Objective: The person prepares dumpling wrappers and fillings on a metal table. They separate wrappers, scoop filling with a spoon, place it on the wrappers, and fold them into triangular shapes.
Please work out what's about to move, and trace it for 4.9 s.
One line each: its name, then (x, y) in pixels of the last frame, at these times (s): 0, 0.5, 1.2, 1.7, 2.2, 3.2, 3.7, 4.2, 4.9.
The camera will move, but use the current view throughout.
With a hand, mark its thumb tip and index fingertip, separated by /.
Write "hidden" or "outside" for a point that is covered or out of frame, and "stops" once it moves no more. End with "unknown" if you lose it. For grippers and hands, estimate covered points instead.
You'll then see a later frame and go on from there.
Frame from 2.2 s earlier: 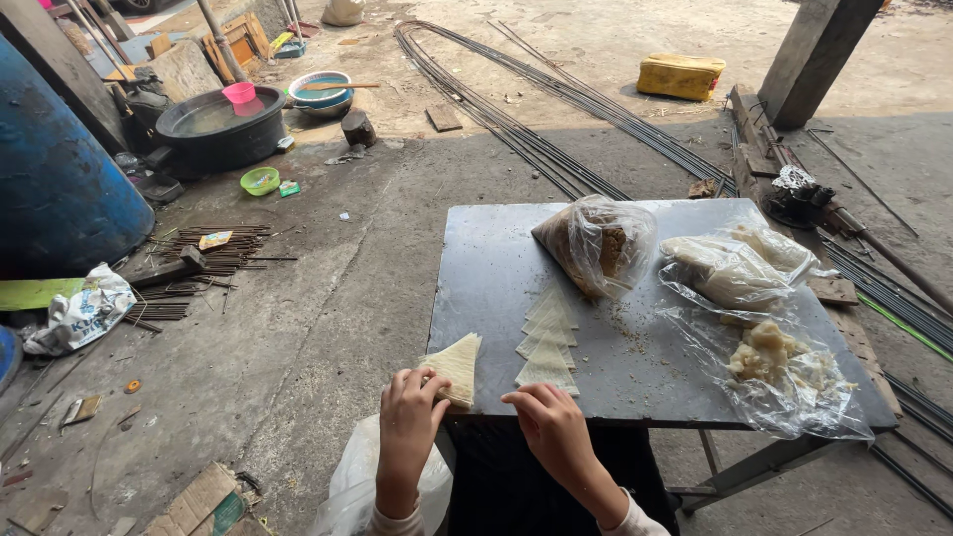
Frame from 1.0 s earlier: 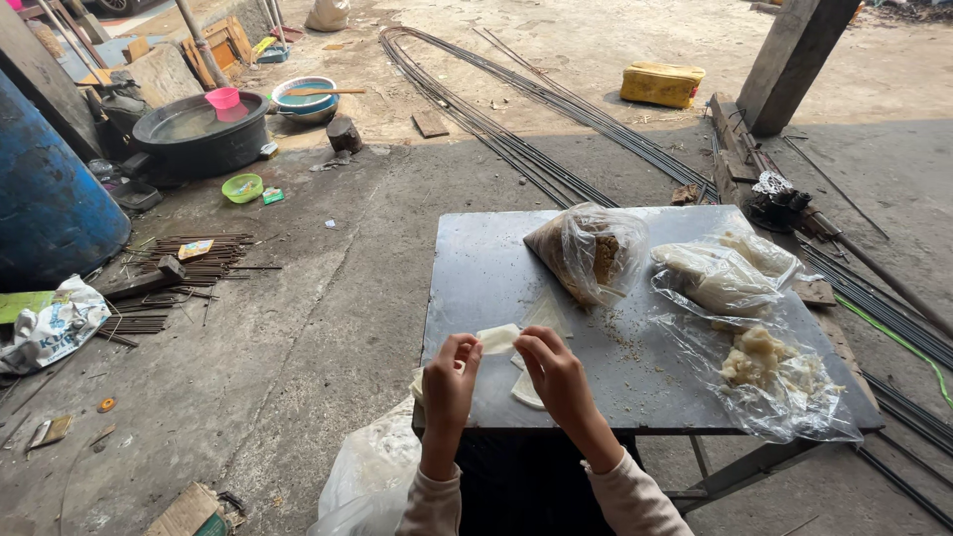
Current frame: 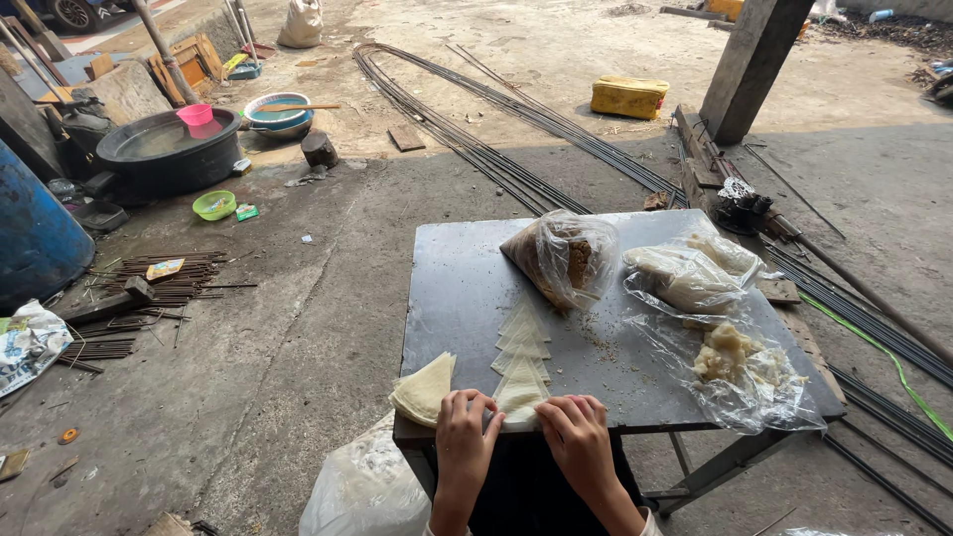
thin triangular pastry wrapper: hidden hidden hidden (541, 392) (539, 416) stops
left hand: (502, 416)/(491, 409) (434, 412)/(419, 398) (427, 394)/(417, 377) (550, 414)/(549, 398) (534, 442)/(536, 432) (656, 389)/(647, 372) (748, 343)/(735, 321) (742, 334)/(729, 312) (584, 402)/(559, 367)
right hand: (541, 417)/(542, 406) (548, 420)/(547, 403) (544, 443)/(547, 418) (580, 430)/(581, 416) (576, 453)/(576, 444) (807, 361)/(788, 339) (774, 348)/(764, 336) (801, 353)/(774, 344) (646, 381)/(625, 381)

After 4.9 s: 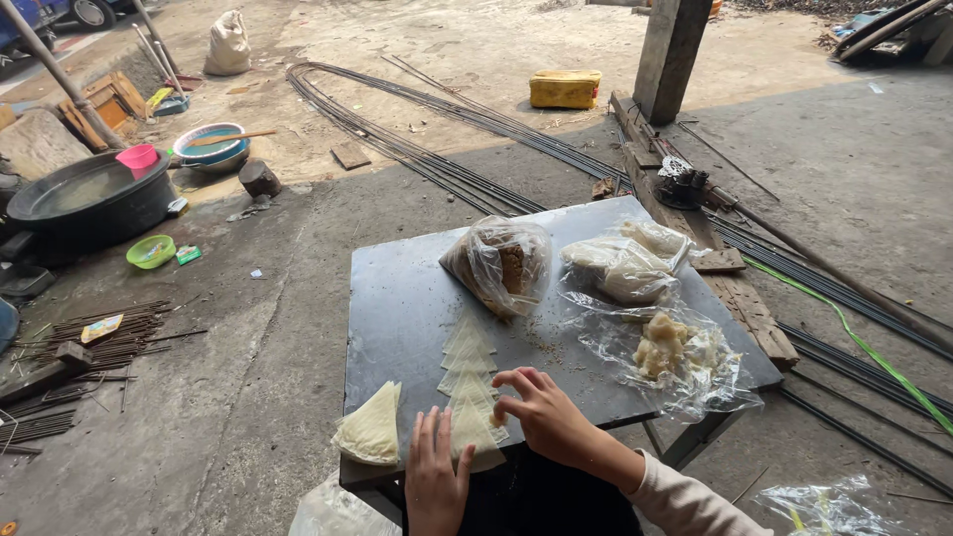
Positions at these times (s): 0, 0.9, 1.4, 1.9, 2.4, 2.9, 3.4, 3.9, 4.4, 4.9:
left hand: (471, 443)/(444, 409) (438, 448)/(402, 410) (441, 472)/(404, 431) (440, 458)/(405, 421) (438, 456)/(403, 419) (434, 455)/(397, 418) (438, 465)/(401, 427) (441, 477)/(405, 436) (416, 419)/(406, 390) (419, 431)/(413, 399)
right hand: (528, 413)/(505, 416) (443, 447)/(413, 421) (479, 417)/(440, 384) (471, 419)/(422, 401) (467, 435)/(415, 419) (464, 441)/(411, 429) (474, 419)/(421, 401) (476, 408)/(419, 395) (478, 407)/(420, 389) (478, 396)/(425, 389)

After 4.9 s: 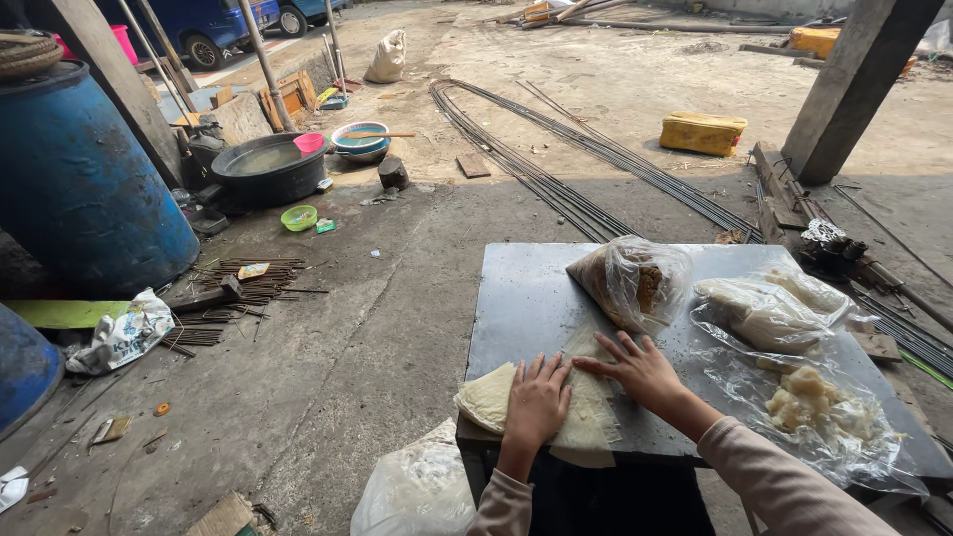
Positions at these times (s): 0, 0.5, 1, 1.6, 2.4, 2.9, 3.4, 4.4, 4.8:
left hand: (570, 388)/(567, 360) (574, 390)/(570, 366) (575, 390)/(572, 363) (575, 389)/(571, 364) (567, 380)/(563, 356) (579, 370)/(575, 347) (587, 367)/(582, 344) (596, 388)/(588, 359) (621, 401)/(616, 363)
right hand: (621, 377)/(574, 357) (628, 365)/(577, 346) (621, 344)/(577, 328) (611, 319)/(583, 299) (603, 326)/(570, 292) (597, 313)/(589, 279) (633, 330)/(599, 305) (877, 502)/(901, 448) (874, 527)/(902, 471)

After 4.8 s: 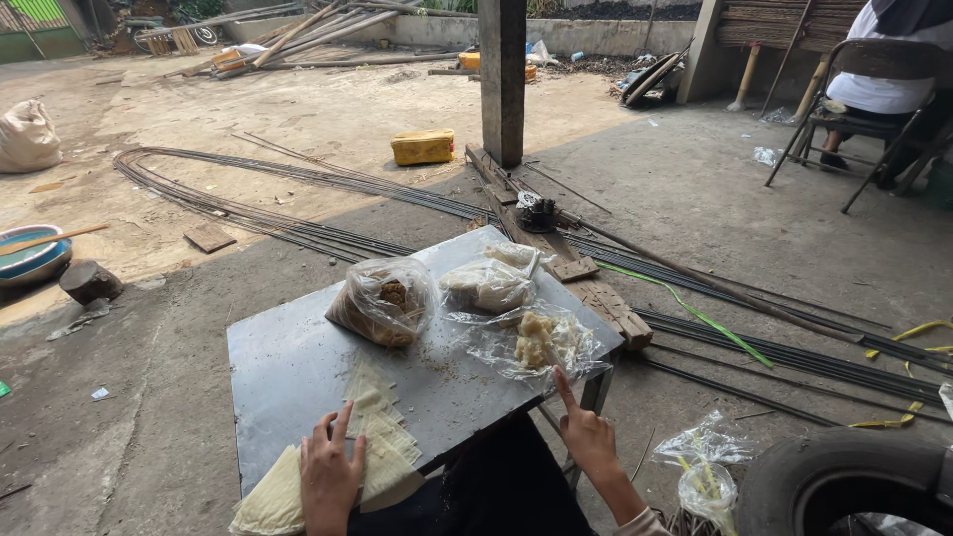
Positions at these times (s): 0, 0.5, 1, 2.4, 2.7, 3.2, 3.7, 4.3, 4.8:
small wooden spoon: hidden hidden hidden (405, 363) (395, 456) (393, 452) (439, 397) (434, 404) (434, 404)
left hand: (362, 437)/(345, 403) (355, 445)/(349, 423) (364, 502)/(358, 478) (370, 490)/(361, 482) (383, 496)/(373, 492) (390, 490)/(379, 488) (386, 493)/(376, 490) (384, 498)/(360, 486) (373, 509)/(362, 489)
right hand: (568, 418)/(563, 371) (600, 424)/(611, 397) (402, 309)/(401, 308) (436, 345)/(422, 346) (423, 433)/(409, 436) (419, 432)/(407, 433) (462, 390)/(453, 385) (399, 501)/(391, 473) (383, 512)/(376, 478)

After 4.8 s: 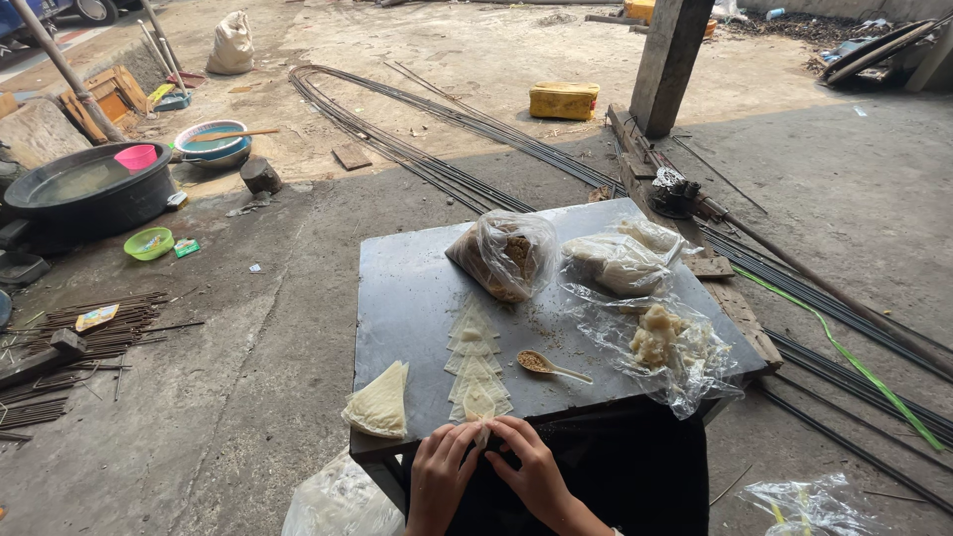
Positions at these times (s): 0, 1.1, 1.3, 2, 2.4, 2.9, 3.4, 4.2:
thin triangular pastry wrapper: (481, 424) (471, 408) (475, 405) (474, 401) (471, 397) (467, 392) (457, 388) (450, 397)
left hand: (479, 449)/(474, 427) (470, 422)/(471, 412) (471, 416)/(467, 413) (471, 413)/(471, 406) (468, 406)/(467, 398) (463, 403)/(462, 395) (457, 393)/(452, 389) (451, 423)/(447, 410)
right hand: (488, 454)/(489, 422) (478, 423)/(485, 417) (480, 415)/(485, 412) (477, 412)/(482, 410) (476, 407)/(479, 404) (472, 401)/(471, 395) (464, 395)/(463, 387) (452, 396)/(456, 369)

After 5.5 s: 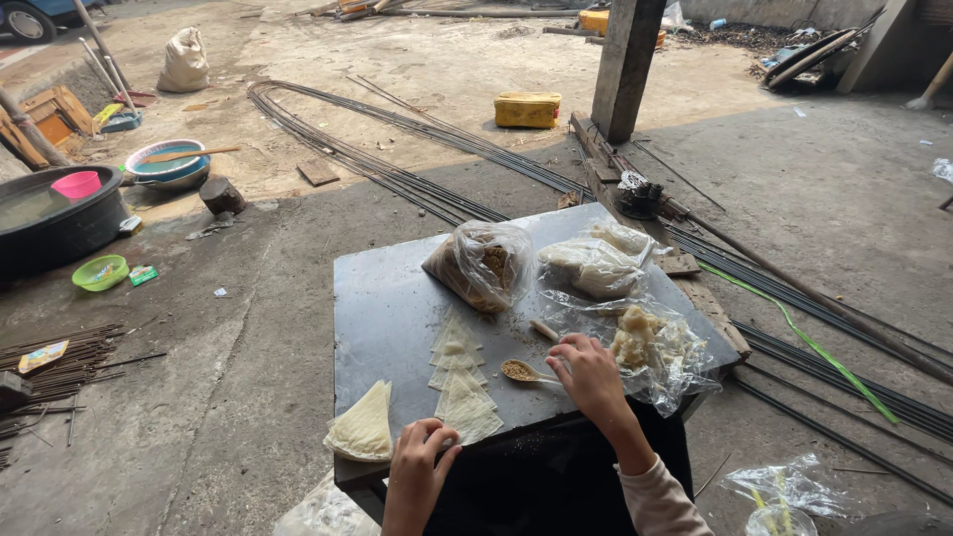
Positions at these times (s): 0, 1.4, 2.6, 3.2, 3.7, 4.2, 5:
small wooden spoon: (533, 375) (489, 410) (532, 379) stops
left hand: (460, 448)/(452, 437) (465, 442)/(461, 434) (472, 449)/(474, 432) (465, 443)/(463, 436) (463, 442)/(462, 430) (461, 438)/(456, 432) (453, 426)/(450, 421)
right hand: (549, 362)/(554, 348) (503, 404)/(502, 397) (509, 418)/(512, 406) (483, 455)/(479, 435) (470, 427)/(475, 424) (468, 426)/(468, 424) (460, 422)/(461, 418)

